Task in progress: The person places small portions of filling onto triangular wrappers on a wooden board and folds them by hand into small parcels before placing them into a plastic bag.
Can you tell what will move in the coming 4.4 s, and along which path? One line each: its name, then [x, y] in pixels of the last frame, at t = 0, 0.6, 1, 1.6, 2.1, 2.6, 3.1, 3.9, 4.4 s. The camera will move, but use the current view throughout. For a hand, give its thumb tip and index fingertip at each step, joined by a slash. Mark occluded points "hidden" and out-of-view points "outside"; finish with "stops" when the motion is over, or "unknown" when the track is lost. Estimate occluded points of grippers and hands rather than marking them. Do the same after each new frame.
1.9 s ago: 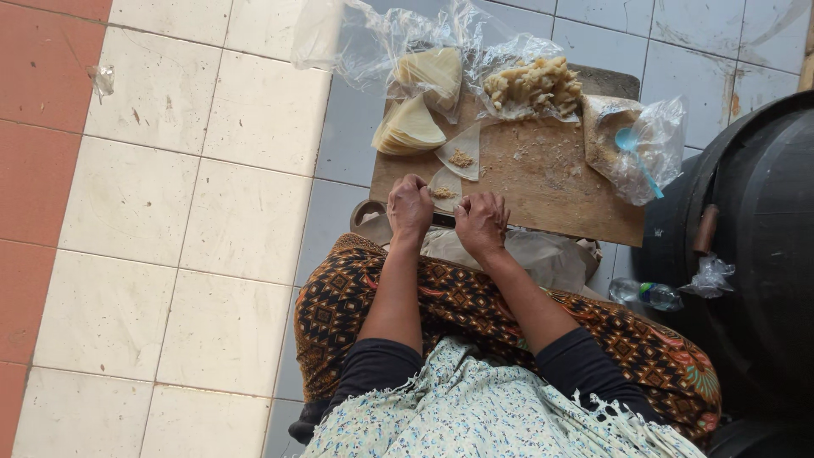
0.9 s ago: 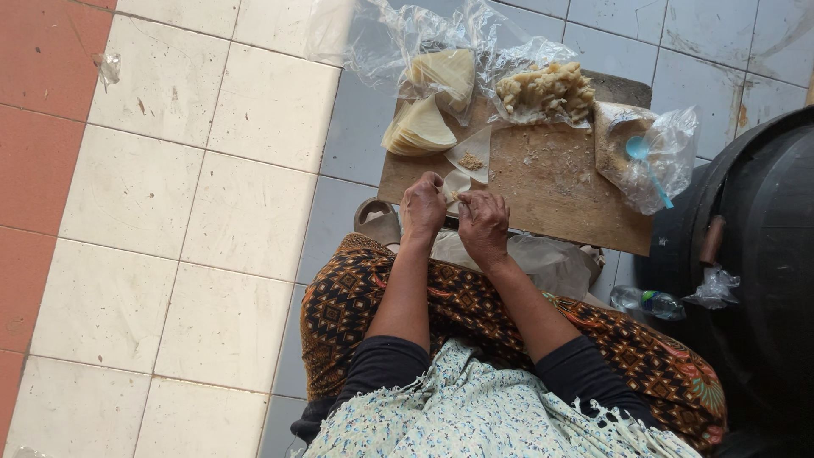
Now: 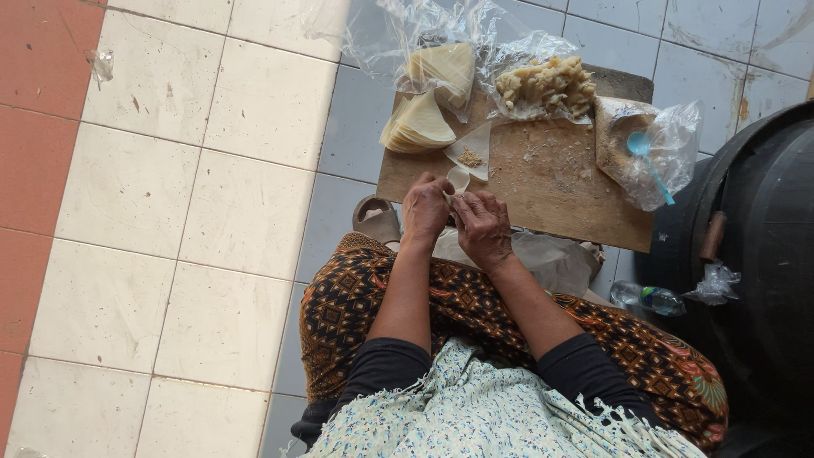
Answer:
triangular wrapper with filling: [455, 187] [499, 204] [505, 204] [503, 200] [504, 196] [502, 193] [501, 188] [503, 194] [500, 198]
left hand: [443, 194]/[449, 187] [487, 221]/[491, 219] [496, 214]/[495, 211] [492, 211]/[490, 209] [493, 220]/[493, 217] [497, 213]/[496, 208] [501, 221]/[499, 194] [500, 212]/[498, 194] [493, 211]/[496, 201]
right hand: [457, 215]/[456, 199] [509, 228]/[508, 220] [512, 216]/[519, 213] [512, 213]/[513, 208] [514, 221]/[510, 209] [513, 213]/[511, 200] [505, 213]/[514, 183] [532, 147]/[522, 143] [521, 206]/[500, 189]

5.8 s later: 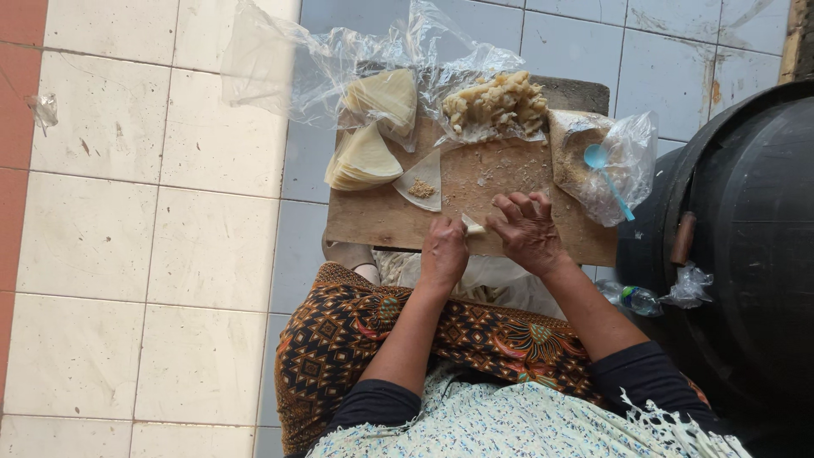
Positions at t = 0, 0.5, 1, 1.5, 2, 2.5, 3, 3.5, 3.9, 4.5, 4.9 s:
triangular wrapper with filling: [472, 225] [464, 222] [456, 219] [493, 264] hidden hidden hidden hidden hidden hidden hidden
triangular wrapper with filling: [422, 183] [422, 183] [422, 183] [422, 183] [422, 183] [428, 194] [429, 193] [456, 221] stops
left hand: [461, 232]/[463, 232] [461, 234]/[459, 226] [452, 218]/[451, 211] [447, 224]/[446, 221] [399, 207]/[393, 200] [408, 201]/[401, 200] [410, 201]/[406, 200] [440, 230]/[438, 226] [448, 232]/[448, 228] [451, 238]/[453, 235] [452, 233]/[450, 227]
right hand: [502, 230]/[486, 218] [467, 246]/[468, 214] [466, 234]/[465, 209] [495, 273]/[493, 262] [500, 280]/[501, 276] [437, 219]/[450, 217] [438, 214]/[449, 212] [471, 235]/[479, 234] [474, 238]/[470, 232] [467, 249]/[463, 237] [462, 234]/[466, 229]

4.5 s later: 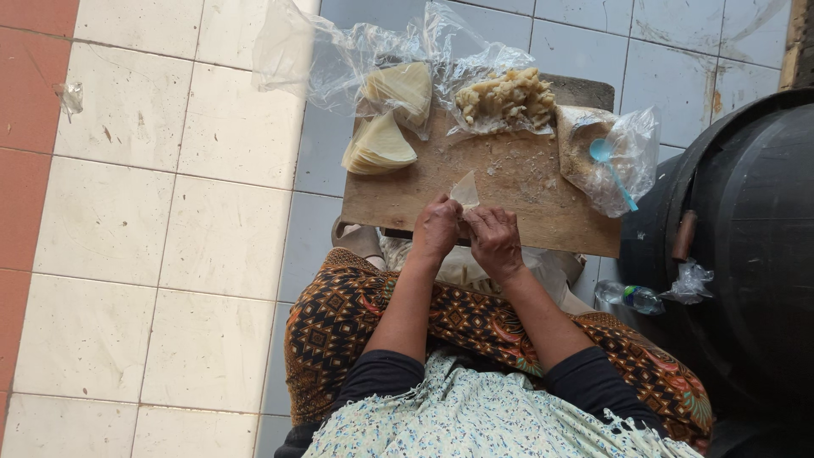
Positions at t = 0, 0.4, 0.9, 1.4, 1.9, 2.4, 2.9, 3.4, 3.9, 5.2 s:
left hand: [457, 215]/[458, 212] [458, 210]/[456, 205] [452, 213]/[453, 211] [454, 215]/[454, 211] [453, 212]/[455, 208] [468, 223]/[461, 202] [467, 224]/[460, 202] [470, 226]/[462, 201] [468, 226]/[461, 200] [455, 207]/[457, 200]
right hand: [472, 225]/[469, 213] [468, 211]/[472, 206] [468, 216]/[465, 210] [465, 214]/[465, 208] [468, 209]/[470, 204] [505, 133]/[484, 102] [494, 135]/[482, 127] [471, 199]/[466, 171] [503, 138]/[500, 107] [484, 193]/[465, 170]

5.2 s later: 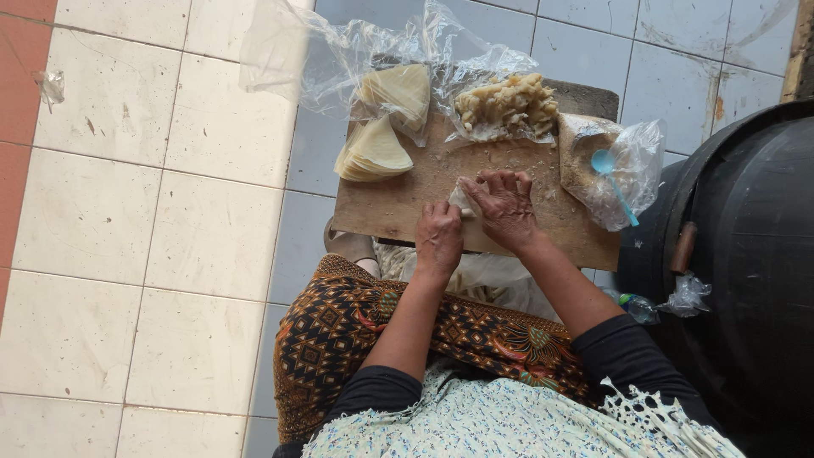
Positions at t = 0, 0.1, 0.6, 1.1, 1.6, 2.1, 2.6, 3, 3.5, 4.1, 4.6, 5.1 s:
triangular wrapper with filling: [460, 201] [458, 202] [458, 207] [459, 200] [453, 195] [460, 183] [511, 256] [508, 265] hidden hidden hidden hidden
plastic bag of rolled parcels: [481, 277] [481, 277] [481, 277] [481, 277] [481, 277] [481, 277] [517, 311] [519, 324] [517, 317] [516, 300] [502, 295] [507, 315]
left hand: [452, 221]/[455, 213] [451, 220]/[456, 211] [450, 217]/[455, 213] [450, 215]/[452, 209] [452, 208]/[450, 185] [453, 195]/[446, 177] [483, 268]/[473, 256] [487, 350]/[476, 349] [482, 352]/[475, 348] [483, 350]/[476, 352] [489, 329]/[486, 329] [506, 304]/[494, 289]
right hand: [483, 207]/[464, 183] [470, 213]/[456, 190] [470, 228]/[469, 213] [466, 203]/[467, 195] [457, 206]/[463, 174] [463, 193]/[468, 182] [515, 253]/[516, 247] [518, 267]/[523, 269] [499, 276]/[492, 260] [507, 256]/[503, 247] [515, 265]/[510, 244] [452, 196]/[453, 173]

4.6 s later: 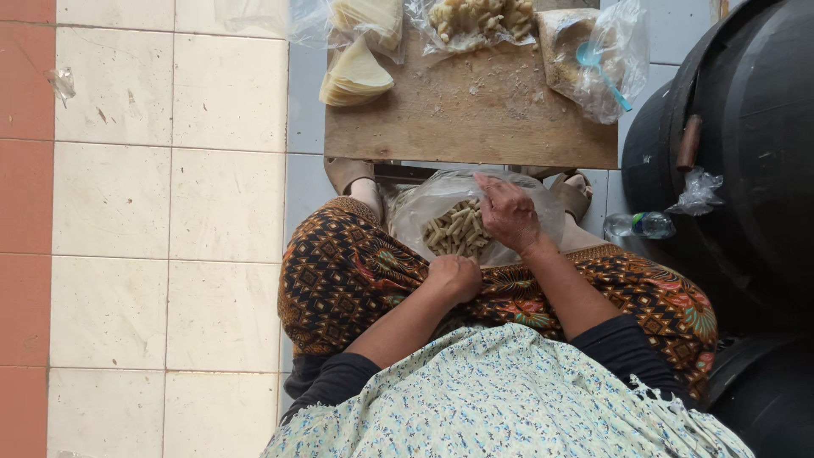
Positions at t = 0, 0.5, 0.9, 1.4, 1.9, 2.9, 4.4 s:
plastic bag of rolled parcels: [468, 219] [483, 241] [458, 225] [493, 226] [540, 230] stops
small stack of triangular wrappers: [356, 74] [356, 74] [400, 107] [459, 85] [448, 172] [430, 205] [436, 215]
single triangular wrapper: hidden hidden hidden hidden hidden [565, 198] [548, 194]
left hand: [471, 271]/[469, 273] [482, 241]/[471, 228] [484, 234]/[471, 223] [499, 246]/[491, 234] [429, 180]/[453, 167] [429, 195]/[426, 185] [440, 202]/[438, 193]
right hand: [486, 198]/[478, 176] [420, 134]/[419, 110] [422, 105]/[423, 97] [484, 73]/[480, 73] [461, 186]/[458, 176] [493, 169]/[489, 152] [516, 152]/[526, 137]

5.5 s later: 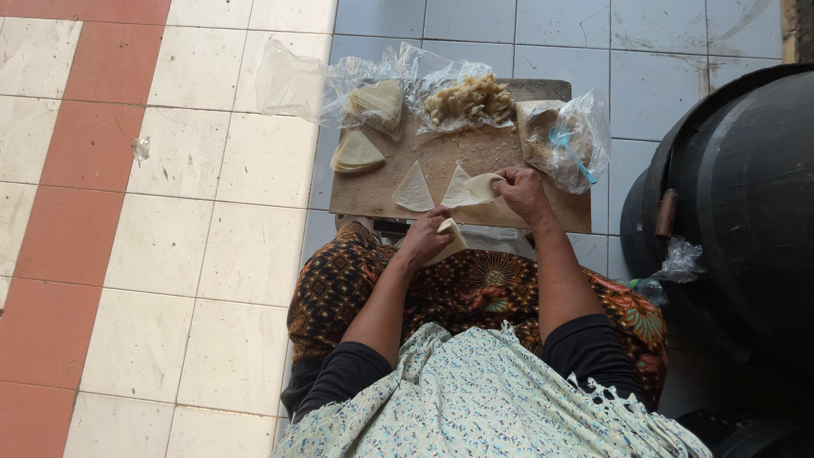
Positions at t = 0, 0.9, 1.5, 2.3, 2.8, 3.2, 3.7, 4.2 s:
small stack of triangular wrappers: [446, 240] [462, 231] [456, 217] [460, 207] [453, 207] [451, 206] [448, 206] [429, 210]
single triangular wrapper: [482, 188] [512, 201] stops
single triangular wrapper: hidden hidden hidden hidden hidden hidden [455, 191] [521, 140]
left hand: [452, 238]/[451, 231] [463, 236]/[458, 232] [457, 204]/[461, 204] [455, 199]/[462, 198] [457, 199]/[458, 198] [450, 196]/[453, 197] [451, 194]/[455, 195] [426, 190]/[427, 187]
right hand: [491, 185]/[487, 184] [520, 191]/[511, 184] [487, 197]/[488, 182] [472, 195]/[468, 196] [466, 198]/[462, 197] [470, 195]/[467, 194] [460, 199]/[457, 194] [512, 152]/[512, 149]

